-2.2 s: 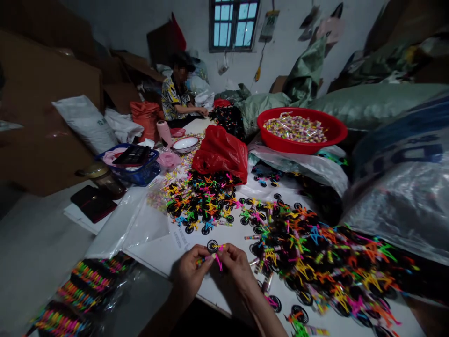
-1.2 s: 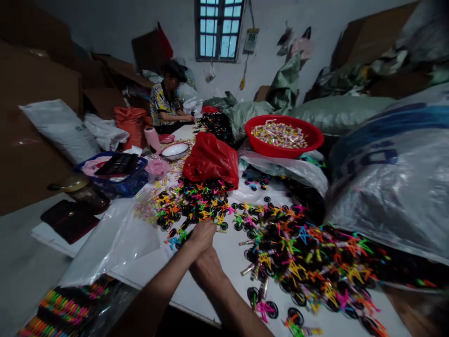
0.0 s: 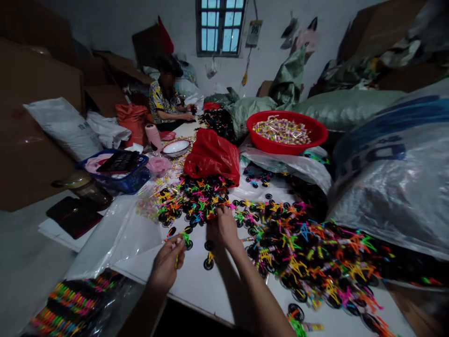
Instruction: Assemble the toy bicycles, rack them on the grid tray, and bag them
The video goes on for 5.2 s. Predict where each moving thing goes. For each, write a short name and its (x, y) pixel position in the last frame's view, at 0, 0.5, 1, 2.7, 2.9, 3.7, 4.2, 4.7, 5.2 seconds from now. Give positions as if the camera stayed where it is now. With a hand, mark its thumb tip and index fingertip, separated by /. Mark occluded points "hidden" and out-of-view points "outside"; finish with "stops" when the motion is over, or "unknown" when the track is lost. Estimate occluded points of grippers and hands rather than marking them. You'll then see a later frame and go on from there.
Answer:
orange toy bicycle: (213, 215) (207, 228) (207, 240) hidden hidden hidden hidden hidden hidden
amber and green toy bicycle: (209, 256) (209, 256) (209, 256) (216, 255) (250, 243) hidden hidden hidden hidden
yellow and green toy bicycle: hidden hidden hidden hidden hidden (220, 237) (218, 251) (210, 262) hidden
handful of candy tubes: (175, 255) (188, 235) (190, 249) hidden (203, 258) (207, 261) (209, 256) hidden hidden
left hand: (188, 241)/(183, 237) (196, 228)/(194, 224) (200, 241)/(202, 240) unknown
right hand: (211, 224)/(211, 217) (210, 221)/(211, 232) (209, 234)/(211, 243) (212, 253)/(217, 265) (248, 240)/(249, 248) (227, 235)/(220, 232) (219, 247)/(220, 254) (210, 258)/(215, 268) (276, 232)/(277, 221)

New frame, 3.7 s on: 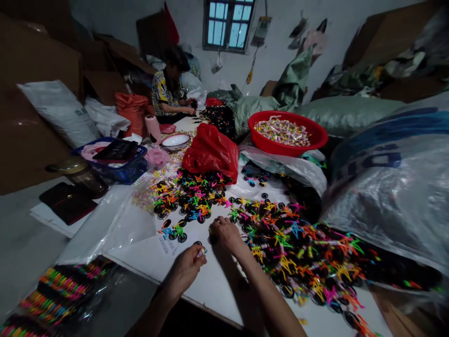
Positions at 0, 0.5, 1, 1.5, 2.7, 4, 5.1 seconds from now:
yellow and green toy bicycle: (215, 230) (212, 243) (203, 253) hidden hidden hidden hidden
left hand: (208, 254)/(206, 250) (204, 247)/(208, 248) (200, 256)/(201, 261) (161, 211)/(168, 208) (154, 215)/(143, 207) (152, 200)/(154, 193) (152, 212)/(159, 210)
right hand: (222, 229)/(215, 226) (214, 239)/(214, 246) (204, 250)/(208, 259) (271, 228)/(272, 218) (183, 251)/(182, 241) (185, 250)/(180, 240) (188, 251)/(181, 241)

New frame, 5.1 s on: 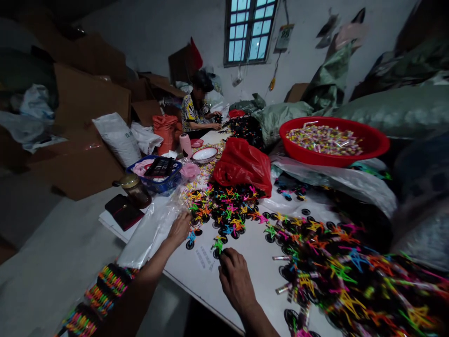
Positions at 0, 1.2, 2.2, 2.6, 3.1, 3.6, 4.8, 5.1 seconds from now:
yellow and blue toy bicycle: hidden hidden hidden hidden (234, 249) (227, 247) (243, 284) (242, 276)
handful of candy tubes: hidden hidden (231, 279) (227, 275) (217, 256) (213, 263) (222, 281) (224, 278)
left hand: (188, 225)/(193, 222) (213, 232)/(219, 238) (233, 257)/(235, 255) (236, 258)/(233, 252) (226, 249)/(222, 245) (225, 245)/(221, 249) (241, 282)/(235, 286) (241, 272)/(238, 280)
right hand: (225, 269)/(218, 258) (225, 271)/(219, 258) (243, 232)/(238, 223) (246, 234)/(243, 230) (241, 248)/(239, 240) (240, 251)/(238, 235) (245, 276)/(246, 283) (249, 266)/(254, 280)

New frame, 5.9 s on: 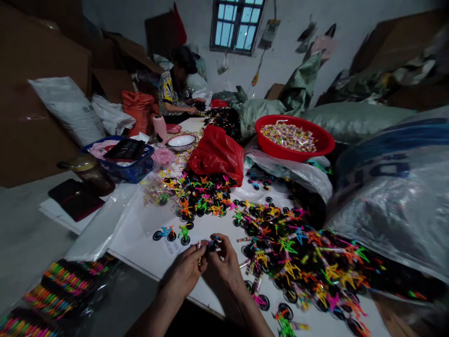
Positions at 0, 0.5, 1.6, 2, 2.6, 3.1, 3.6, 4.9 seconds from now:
right hand: (214, 247)/(215, 235) (213, 244)/(210, 250) (288, 231)/(290, 229) (168, 255)/(169, 242) (186, 246)/(181, 240) (186, 245)/(181, 241) (186, 246)/(181, 242) (177, 301)/(177, 269)

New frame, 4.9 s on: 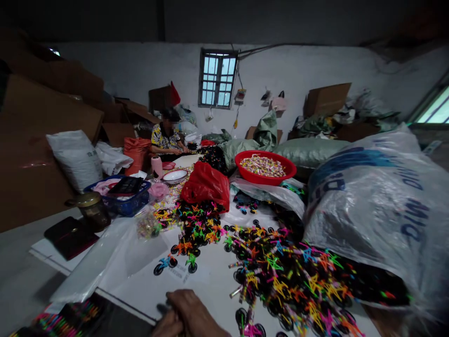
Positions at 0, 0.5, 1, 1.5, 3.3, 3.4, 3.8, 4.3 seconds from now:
pink and green toy bicycle: hidden hidden hidden (204, 228) (201, 276) (200, 277) hidden hidden
handful of candy tubes: hidden (193, 261) (194, 273) (177, 238) (183, 279) (185, 283) (189, 291) (191, 274)
left hand: (188, 313)/(187, 305) (200, 258)/(197, 258) (200, 258)/(202, 262) (192, 234)/(187, 232) (199, 275)/(194, 283) unknown
right hand: outside/(168, 297) (210, 234)/(211, 229) (216, 242)/(214, 230) (208, 233)/(202, 219) (200, 266)/(203, 278) (204, 265)/(206, 277) (243, 247)/(239, 238) (211, 264)/(209, 254)

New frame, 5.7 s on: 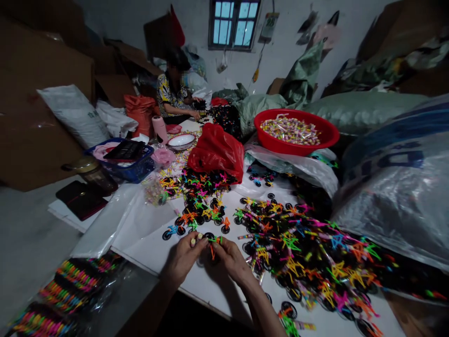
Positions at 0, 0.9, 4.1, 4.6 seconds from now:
yellow toy bicycle: hidden hidden (225, 207) (213, 232)
handful of candy tubes: (195, 241) (192, 257) (199, 256) hidden
left hand: (207, 238)/(202, 244) (208, 256)/(207, 256) (195, 258)/(202, 256) (214, 233)/(213, 234)
right hand: (211, 242)/(211, 251) (212, 249)/(214, 258) (227, 208)/(225, 203) (220, 230)/(221, 215)

